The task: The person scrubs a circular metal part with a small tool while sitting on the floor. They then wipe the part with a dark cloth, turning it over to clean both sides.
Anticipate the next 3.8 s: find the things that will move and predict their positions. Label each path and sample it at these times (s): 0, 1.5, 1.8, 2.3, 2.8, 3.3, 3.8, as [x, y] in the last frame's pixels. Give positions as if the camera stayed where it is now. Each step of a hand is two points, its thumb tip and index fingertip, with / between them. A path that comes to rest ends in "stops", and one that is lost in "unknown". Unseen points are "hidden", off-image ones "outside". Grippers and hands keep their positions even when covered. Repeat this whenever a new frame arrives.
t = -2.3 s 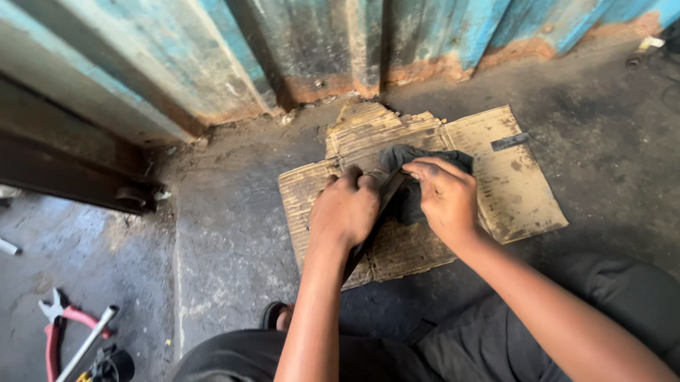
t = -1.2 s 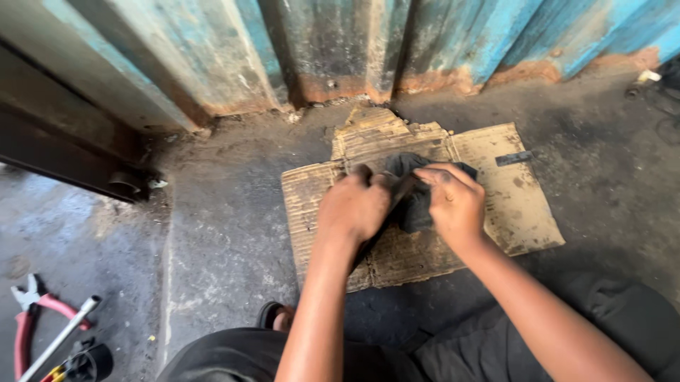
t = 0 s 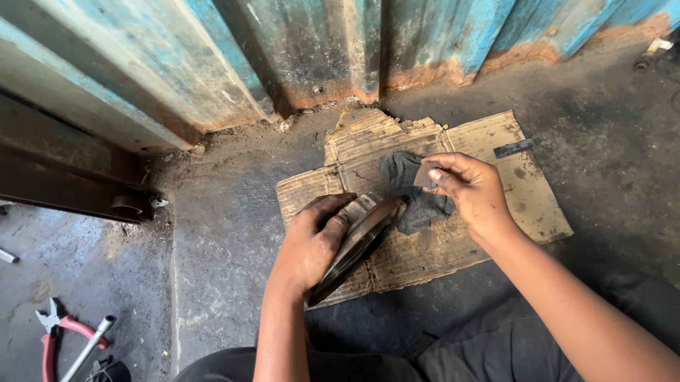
round metal drum: [354, 244] [351, 249] [353, 249] [347, 245] [341, 249] [351, 236] [347, 242]
small brown sandpaper piece: [427, 175] [401, 206] [405, 208] [398, 200] [391, 192] [384, 184] hidden
left hand: [342, 220]/[348, 197] [339, 214]/[346, 196] [337, 209]/[342, 196] [333, 200]/[339, 186] [339, 198]/[341, 188] [342, 195]/[342, 184] [335, 188]/[341, 187]
right hand: [431, 174]/[424, 163] [412, 211]/[397, 199] [412, 201]/[397, 192] [400, 199]/[380, 189] [388, 208]/[374, 205] [403, 185]/[384, 174] [397, 178]/[376, 168]

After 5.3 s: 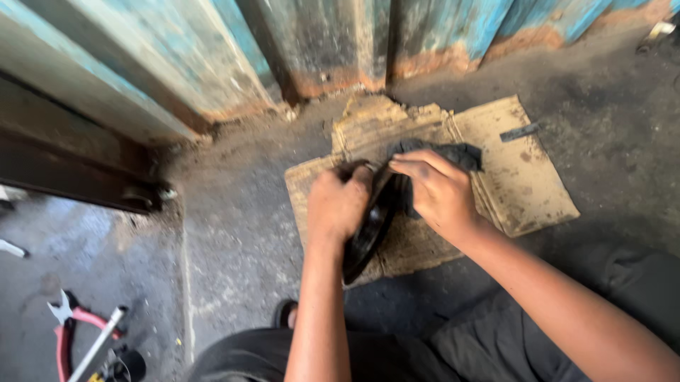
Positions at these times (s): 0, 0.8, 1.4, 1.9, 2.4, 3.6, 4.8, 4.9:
small brown sandpaper piece: hidden [411, 173] [414, 170] [416, 167] hidden [409, 159] [409, 166] [413, 165]
right hand: [416, 169]/[401, 164] [423, 165]/[407, 158] [431, 168]/[416, 164] [428, 163]/[417, 160] [426, 163]/[419, 161] [426, 161]/[416, 156] [423, 162]/[415, 159] [427, 164]/[420, 161]

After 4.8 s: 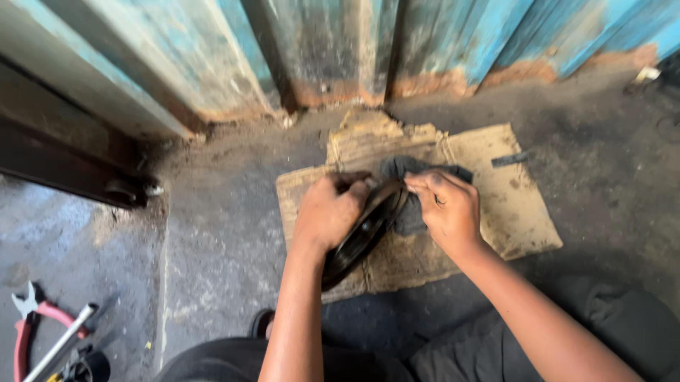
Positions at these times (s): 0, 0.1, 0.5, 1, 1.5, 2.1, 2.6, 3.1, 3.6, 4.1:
dark grey cloth: [414, 191] [414, 191] [414, 191] [414, 191] [414, 191] [414, 191] [414, 191] [414, 191] [414, 191] [457, 169]
small brown sandpaper piece: [405, 185] [408, 184] [409, 181] [409, 192] [413, 197] [400, 190] [416, 197] [430, 171] [472, 202] hidden
left hand: [363, 185]/[363, 175] [362, 186]/[363, 176] [365, 187]/[365, 176] [366, 187]/[366, 177] [364, 190]/[367, 178] [345, 198]/[360, 180] [335, 207]/[357, 184] [334, 200]/[358, 180] [331, 202]/[355, 186] [337, 205]/[359, 187]
right hand: [418, 182]/[411, 178] [423, 183]/[415, 180] [422, 180]/[412, 181] [425, 190]/[413, 185] [423, 191]/[416, 184] [422, 191]/[411, 190] [427, 192]/[417, 190] [432, 165]/[430, 158] [475, 204]/[472, 203] [436, 193]/[433, 187]

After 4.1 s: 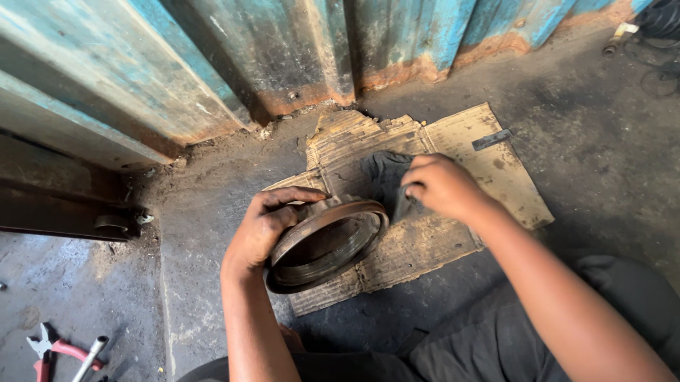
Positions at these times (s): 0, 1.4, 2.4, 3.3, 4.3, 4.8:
round metal drum: [326, 243] [328, 243] [316, 253] [329, 251] [331, 247] [321, 248]
dark grey cloth: [391, 180] [411, 165] [348, 212] [372, 210] [387, 214] [407, 212]
left hand: [296, 222]/[319, 200] [306, 218]/[328, 199] [312, 218]/[326, 208] [314, 219]/[338, 204] [301, 213]/[326, 196] [290, 216]/[313, 199]
right hand: [409, 194]/[406, 188] [410, 151]/[417, 153] [360, 216]/[352, 216] [393, 211]/[390, 214] [402, 219]/[402, 217] [416, 194]/[415, 193]

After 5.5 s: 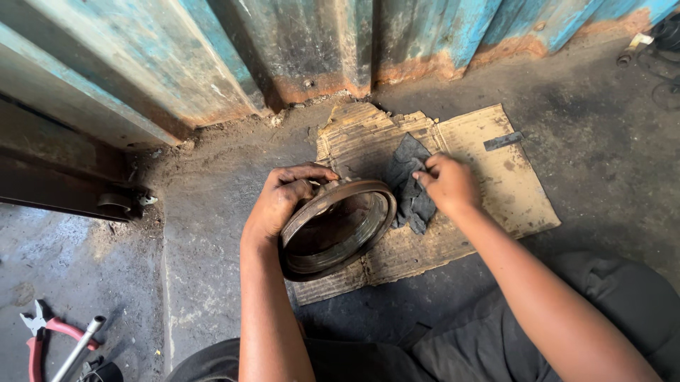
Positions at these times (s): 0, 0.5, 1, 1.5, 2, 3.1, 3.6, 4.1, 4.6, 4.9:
round metal drum: [338, 228] [335, 228] [335, 228] [326, 236] [330, 230] [327, 229] [323, 232] [331, 237] [333, 231] [329, 231]
dark grey cloth: [409, 184] [425, 165] [414, 170] [343, 179] [379, 196] [385, 224] [354, 198] [359, 185] [375, 197] [386, 215]
left hand: [308, 196]/[331, 181] [306, 197]/[330, 180] [305, 196]/[329, 181] [319, 191]/[338, 182] [316, 191]/[338, 183] [301, 191]/[322, 180] [319, 187]/[333, 182] [330, 193]/[342, 188] [330, 194]/[343, 189] [312, 190]/[326, 182]
right hand: [417, 174]/[427, 167] [460, 133]/[467, 130] [422, 157]/[428, 141] [354, 198]/[351, 189] [395, 188]/[390, 176] [392, 201]/[386, 190] [379, 184]/[371, 174] [379, 192]/[376, 183] [397, 192]/[399, 184] [399, 200]/[397, 192]

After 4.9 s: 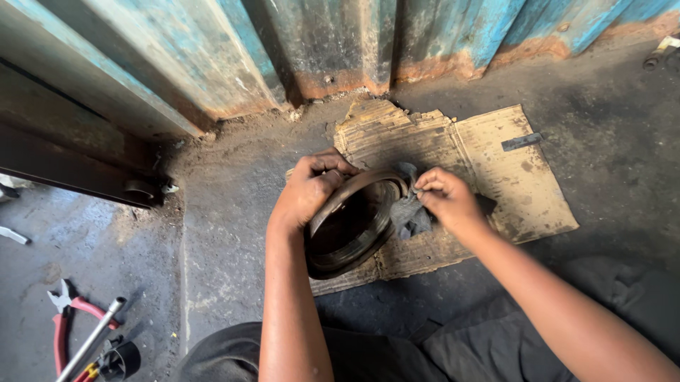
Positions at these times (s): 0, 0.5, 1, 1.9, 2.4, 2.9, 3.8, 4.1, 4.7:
round metal drum: [355, 222] [377, 214] [390, 181] [381, 174] [388, 173] stops
dark grey cloth: [410, 209] [427, 187] stops
small brown sandpaper piece: [486, 204] [486, 204] [486, 204] [486, 204] [469, 168] [452, 154] [467, 157] [468, 145] [473, 137]
left hand: [340, 181]/[353, 173] [365, 206]/[371, 157] [356, 189]/[383, 148] [374, 216]/[350, 140] [369, 235]/[358, 142] [370, 229]/[357, 142] [367, 226]/[356, 140] stops
right hand: [421, 196]/[421, 187] [442, 169]/[434, 142] [423, 180]/[427, 166] [477, 181]/[491, 141] [469, 172]/[478, 165] [458, 153]/[445, 138] [462, 131]/[458, 140] [464, 139]/[454, 117] [468, 131]/[466, 144]

